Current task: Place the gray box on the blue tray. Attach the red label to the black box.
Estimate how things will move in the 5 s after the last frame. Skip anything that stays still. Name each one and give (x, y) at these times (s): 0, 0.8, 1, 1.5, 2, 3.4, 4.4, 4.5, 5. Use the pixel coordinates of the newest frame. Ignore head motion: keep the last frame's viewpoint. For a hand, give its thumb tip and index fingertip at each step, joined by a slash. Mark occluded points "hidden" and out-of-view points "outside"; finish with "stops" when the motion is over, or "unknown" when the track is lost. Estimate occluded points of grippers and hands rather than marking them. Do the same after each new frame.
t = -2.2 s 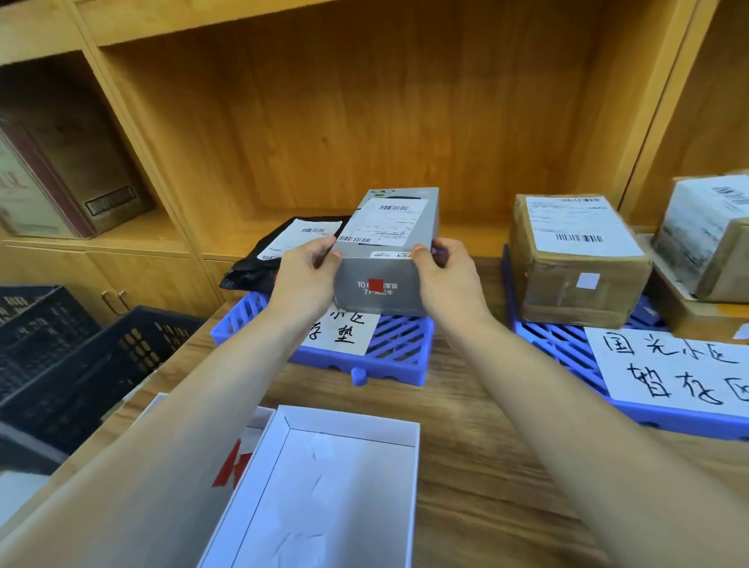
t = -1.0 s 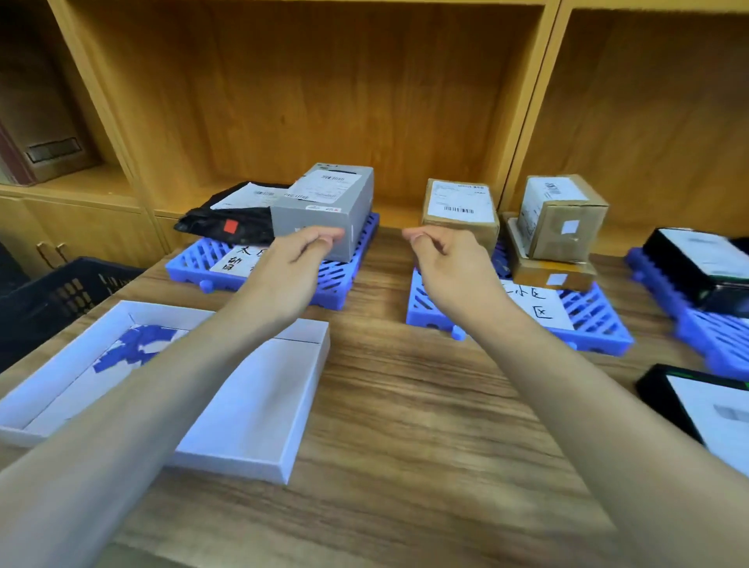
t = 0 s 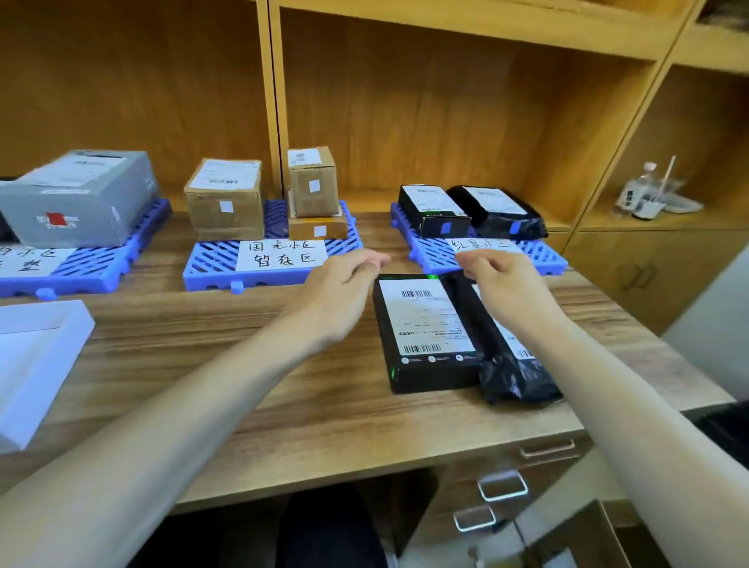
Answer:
black box with shipping label: (424, 330) (397, 334) (364, 336) (265, 348) (229, 352) (164, 342) stops
left hand: (371, 262)/(394, 263) (368, 350)/(380, 330) (324, 360)/(340, 335) (204, 382)/(229, 353) (158, 387)/(186, 358) outside outside outside outside
right hand: (469, 261)/(452, 265) (428, 336)/(420, 320) (387, 340)/(379, 324) (287, 345)/(279, 332) (247, 353)/(247, 338) outside outside outside outside

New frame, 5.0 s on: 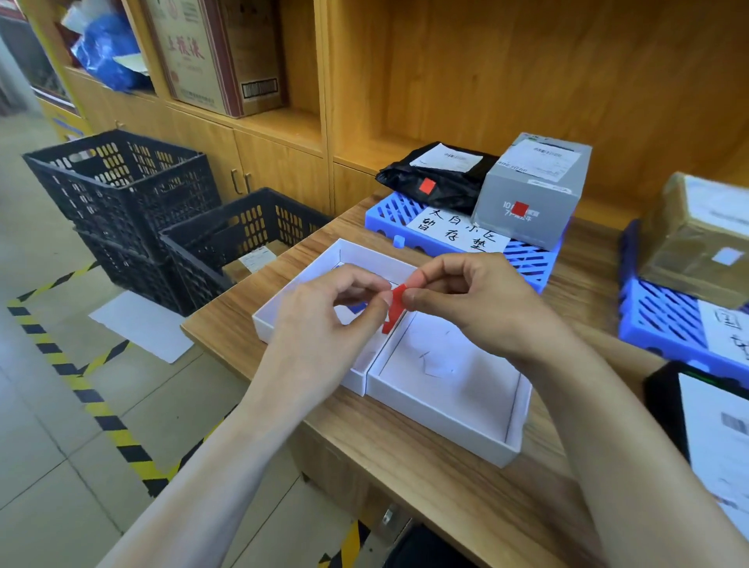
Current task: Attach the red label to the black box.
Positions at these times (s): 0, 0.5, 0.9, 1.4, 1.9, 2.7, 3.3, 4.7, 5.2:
small red label: (397, 300) (469, 309) (493, 308) (499, 305) (498, 305) (496, 304) (482, 322) outside hidden
left hand: (384, 298)/(393, 292) (432, 308)/(444, 311) (461, 317)/(462, 308) (458, 313)/(468, 313) (447, 320)/(463, 321) (451, 309)/(461, 305) (444, 320)/(452, 320) (627, 434)/(646, 433) outside
right hand: (405, 299)/(407, 296) (461, 309)/(457, 307) (473, 310)/(470, 306) (478, 306)/(481, 306) (466, 319)/(465, 319) (475, 307)/(477, 308) (506, 301)/(506, 309) (653, 439)/(669, 441) outside

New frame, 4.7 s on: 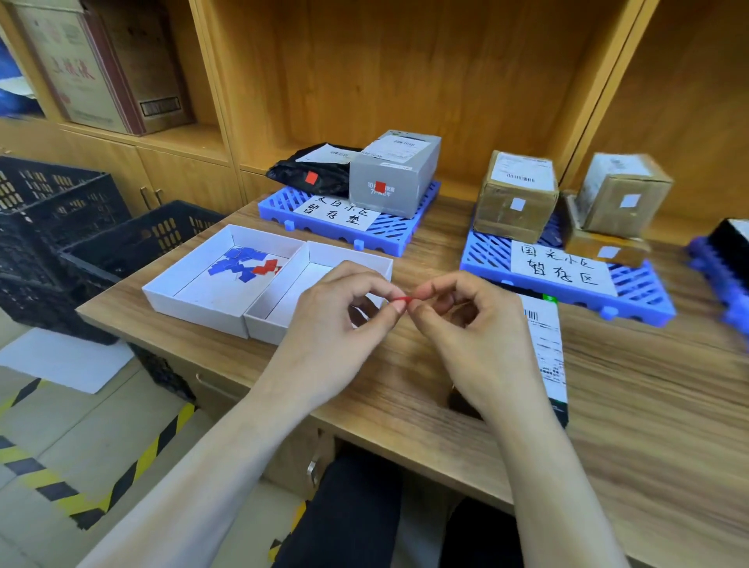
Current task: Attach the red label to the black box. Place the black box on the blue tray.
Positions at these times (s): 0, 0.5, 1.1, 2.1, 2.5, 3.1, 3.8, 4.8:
black box with shipping label: (540, 354) (540, 354) (540, 354) (540, 354) (540, 354) (491, 318) (418, 173) (400, 141)
small red label: (406, 300) (483, 347) (486, 397) (484, 400) (387, 150) stops
left hand: (398, 305)/(405, 300) (468, 347)/(497, 332) (493, 413)/(515, 361) (481, 412)/(515, 361) (468, 369)/(477, 323) (451, 325)/(448, 289) (381, 158)/(385, 145) (370, 127)/(371, 122)
right hand: (411, 304)/(415, 300) (512, 372)/(517, 378) (506, 425)/(511, 422) (514, 425)/(550, 412) (582, 399)/(585, 368) (534, 339)/(529, 316) (455, 175)/(442, 166) (422, 130)/(415, 142)

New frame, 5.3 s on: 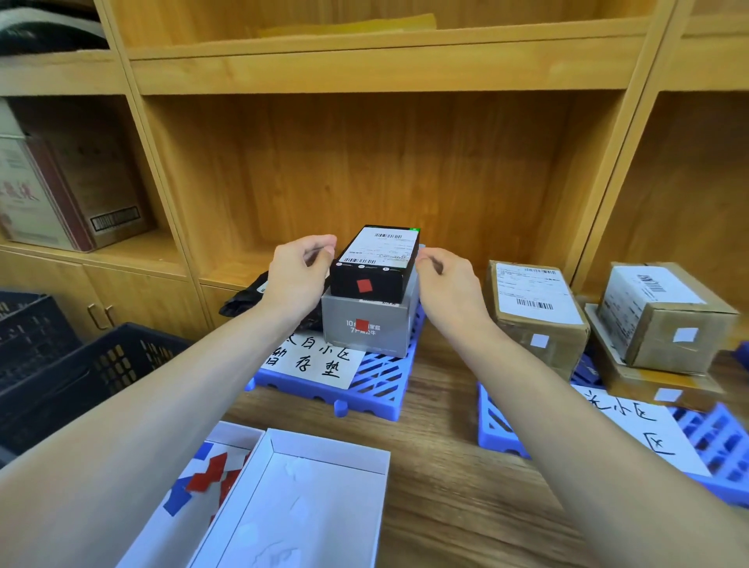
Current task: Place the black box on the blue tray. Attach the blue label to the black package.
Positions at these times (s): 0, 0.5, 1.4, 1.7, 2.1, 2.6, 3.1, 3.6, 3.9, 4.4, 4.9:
black plastic package: hidden hidden hidden hidden hidden outside outside outside outside outside (576, 566)
left hand: (330, 248)/(340, 239) (397, 295)/(396, 258) outside outside outside outside outside outside outside outside outside
right hand: (427, 255)/(414, 255) (443, 293)/(460, 257) outside outside unknown

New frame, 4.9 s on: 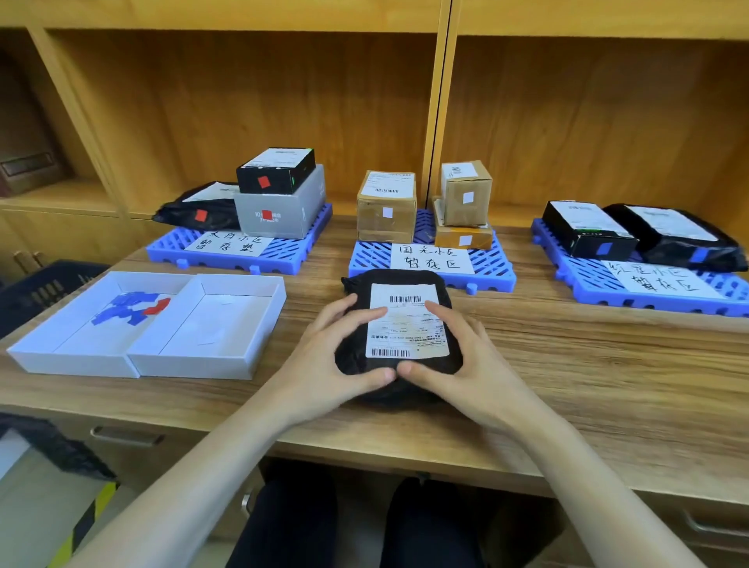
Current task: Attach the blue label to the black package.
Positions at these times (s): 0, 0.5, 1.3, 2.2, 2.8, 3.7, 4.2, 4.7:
small blue label: hidden hidden hidden hidden hidden (110, 310) (99, 300) (109, 292)
left hand: (390, 372)/(385, 313) (375, 366)/(378, 324) (251, 309)/(258, 288) (52, 290)/(60, 267) (76, 318)/(89, 298) (73, 319)/(87, 302) (84, 303)/(93, 289) (100, 297)/(109, 289)
right hand: (404, 370)/(429, 301) (418, 382)/(429, 315) (308, 316)/(323, 272) (95, 277)/(112, 244) (127, 304)/(123, 300) (118, 316)/(116, 305) (118, 305)/(112, 295) (123, 299)/(122, 290)

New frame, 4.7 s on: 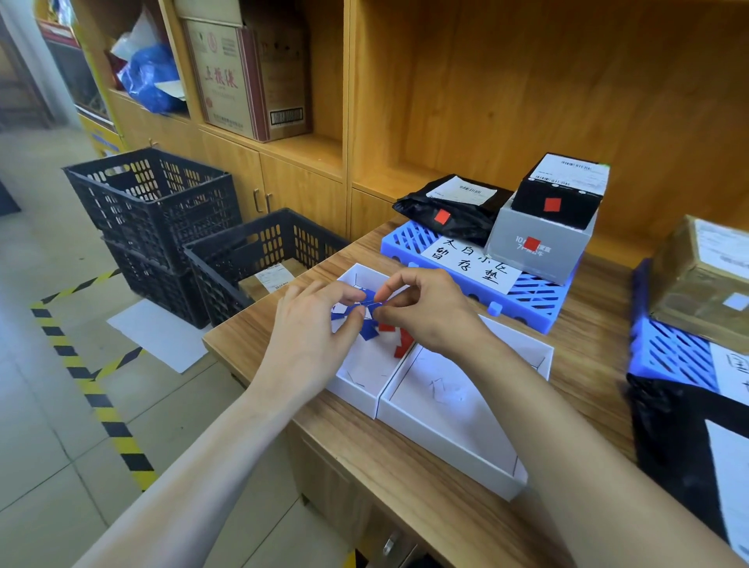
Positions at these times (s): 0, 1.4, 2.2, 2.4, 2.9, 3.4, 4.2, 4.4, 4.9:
small blue label: (369, 303) (434, 325) (444, 323) (446, 321) (451, 331) (474, 352) (558, 401) (588, 417) outside
left hand: (361, 306)/(369, 299) (418, 333)/(425, 331) (427, 328)/(437, 326) (430, 328)/(437, 326) (437, 335)/(446, 334) (468, 367)/(467, 368) (551, 409)/(561, 408) (582, 420)/(584, 421) outside/(748, 565)
right hand: (379, 315)/(381, 305) (441, 328)/(442, 325) (457, 323)/(460, 323) (453, 331)/(454, 335) (456, 335)/(459, 341) (512, 353)/(509, 365) (581, 391)/(569, 402) (626, 423)/(618, 412) outside

